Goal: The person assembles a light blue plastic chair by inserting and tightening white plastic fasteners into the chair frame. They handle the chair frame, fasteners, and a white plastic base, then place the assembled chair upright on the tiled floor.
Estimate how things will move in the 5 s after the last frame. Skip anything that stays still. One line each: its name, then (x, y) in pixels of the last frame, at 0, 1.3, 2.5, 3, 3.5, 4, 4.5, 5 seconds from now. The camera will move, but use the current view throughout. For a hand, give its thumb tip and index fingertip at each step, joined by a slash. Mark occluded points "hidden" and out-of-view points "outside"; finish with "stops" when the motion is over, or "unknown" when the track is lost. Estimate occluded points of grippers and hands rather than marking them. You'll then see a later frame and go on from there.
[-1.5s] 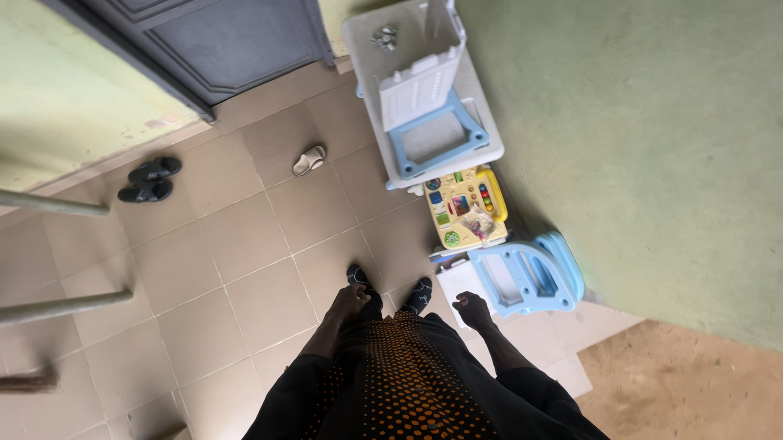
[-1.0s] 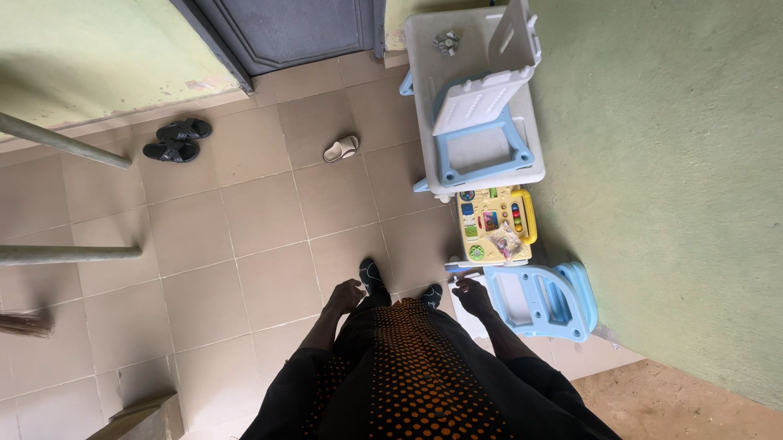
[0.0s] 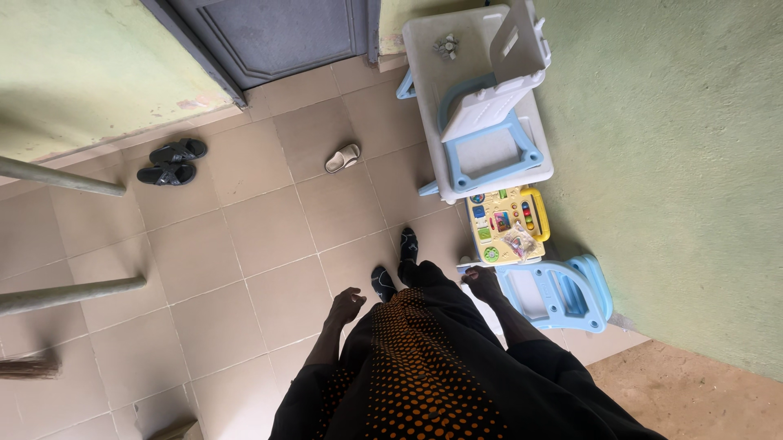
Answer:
left hand: (368, 294)/(361, 286) (364, 210)/(356, 205) (335, 153)/(331, 151) (356, 123)/(351, 121) (391, 95)/(390, 93) (410, 81)/(410, 80) (420, 60)/(423, 60) (428, 64)/(432, 65)
right hand: (457, 273)/(462, 269) (449, 198)/(453, 195) (426, 164)/(432, 166) (431, 137)/(437, 141) (449, 138)/(454, 145) (452, 148)/(456, 159) (448, 133)/(450, 146) (432, 148)/(431, 160)

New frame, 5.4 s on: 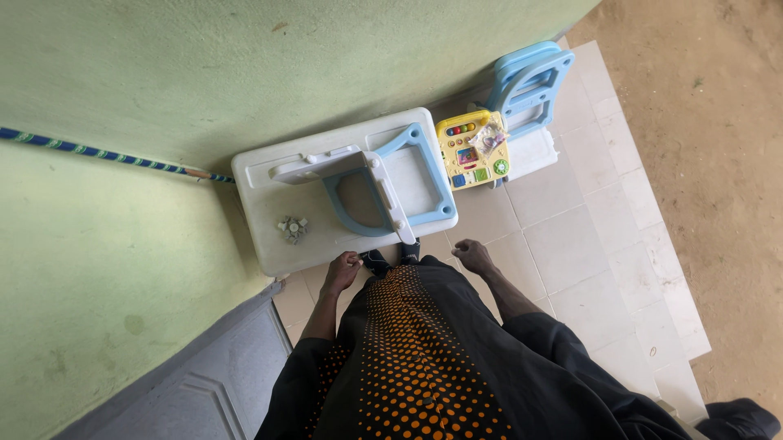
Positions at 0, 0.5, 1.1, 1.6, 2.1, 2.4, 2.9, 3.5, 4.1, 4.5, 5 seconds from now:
left hand: (364, 258)/(356, 250) (361, 270)/(352, 263) (352, 284)/(343, 279) (348, 273)/(340, 267) (350, 256)/(343, 248) (349, 244)/(335, 235) (335, 216)/(327, 219) (325, 215)/(324, 222) (330, 218)/(325, 222) (352, 216)/(344, 218) (375, 210)/(366, 210)
right hand: (450, 248)/(456, 243) (399, 188)/(408, 192) (378, 197)/(389, 179) (379, 196)/(389, 183) (380, 199)/(389, 189) (386, 198)/(396, 187) (406, 196)/(416, 178) (431, 185)/(433, 179) (437, 176)/(444, 167) stops

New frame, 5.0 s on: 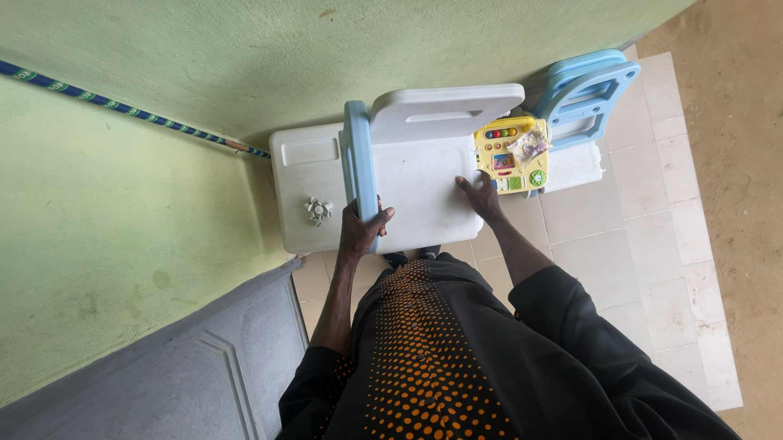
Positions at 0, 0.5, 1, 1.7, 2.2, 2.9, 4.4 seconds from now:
light blue and white plastic chair: (406, 171) (401, 176) (387, 184) (370, 182) (364, 178) (376, 174) (407, 176)
white plastic fastener: hidden hidden (350, 171) (349, 169) (354, 158) (374, 154) (402, 154)
left hand: (392, 211)/(383, 208) (410, 210)/(398, 203) (427, 211)/(408, 197) (386, 201)/(375, 193) (372, 188)/(361, 189) (394, 185)/(367, 184) (429, 179)/(396, 170)
right hand: (458, 179)/(478, 172) (437, 177)/(463, 157) (388, 174)/(395, 168) (398, 171)/(394, 159) (413, 162)/(405, 149) (433, 156)/(433, 153) (457, 150)/(463, 153)

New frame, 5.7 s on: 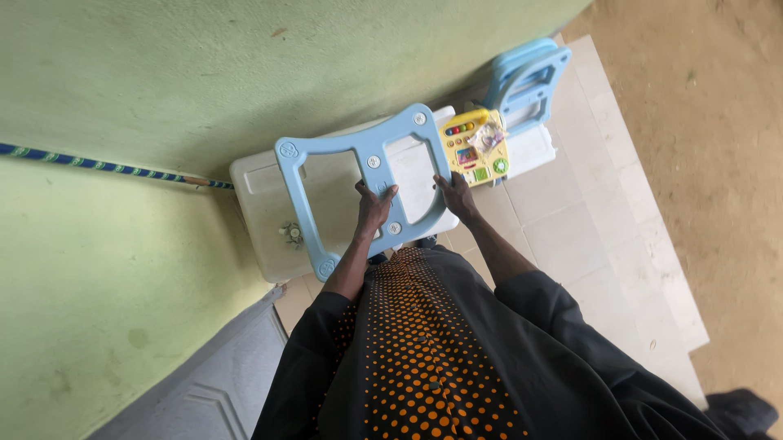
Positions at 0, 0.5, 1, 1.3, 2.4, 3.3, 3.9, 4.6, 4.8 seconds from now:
right hand: (436, 175)/(438, 179) (437, 176)/(444, 182) (436, 178)/(446, 176) (436, 164)/(449, 149) (374, 161)/(378, 159) stops

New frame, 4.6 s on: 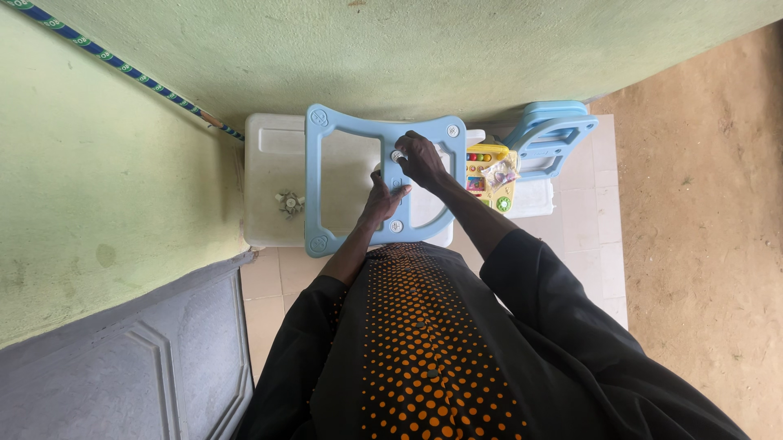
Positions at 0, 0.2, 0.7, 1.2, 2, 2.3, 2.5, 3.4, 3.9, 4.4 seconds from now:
left hand: (409, 186)/(380, 174) (408, 188)/(379, 176) (406, 188)/(380, 178) (412, 183)/(400, 180) (512, 379)/(551, 397) (507, 276)/(524, 267) (416, 165)/(405, 163) (396, 182)/(381, 164) stops

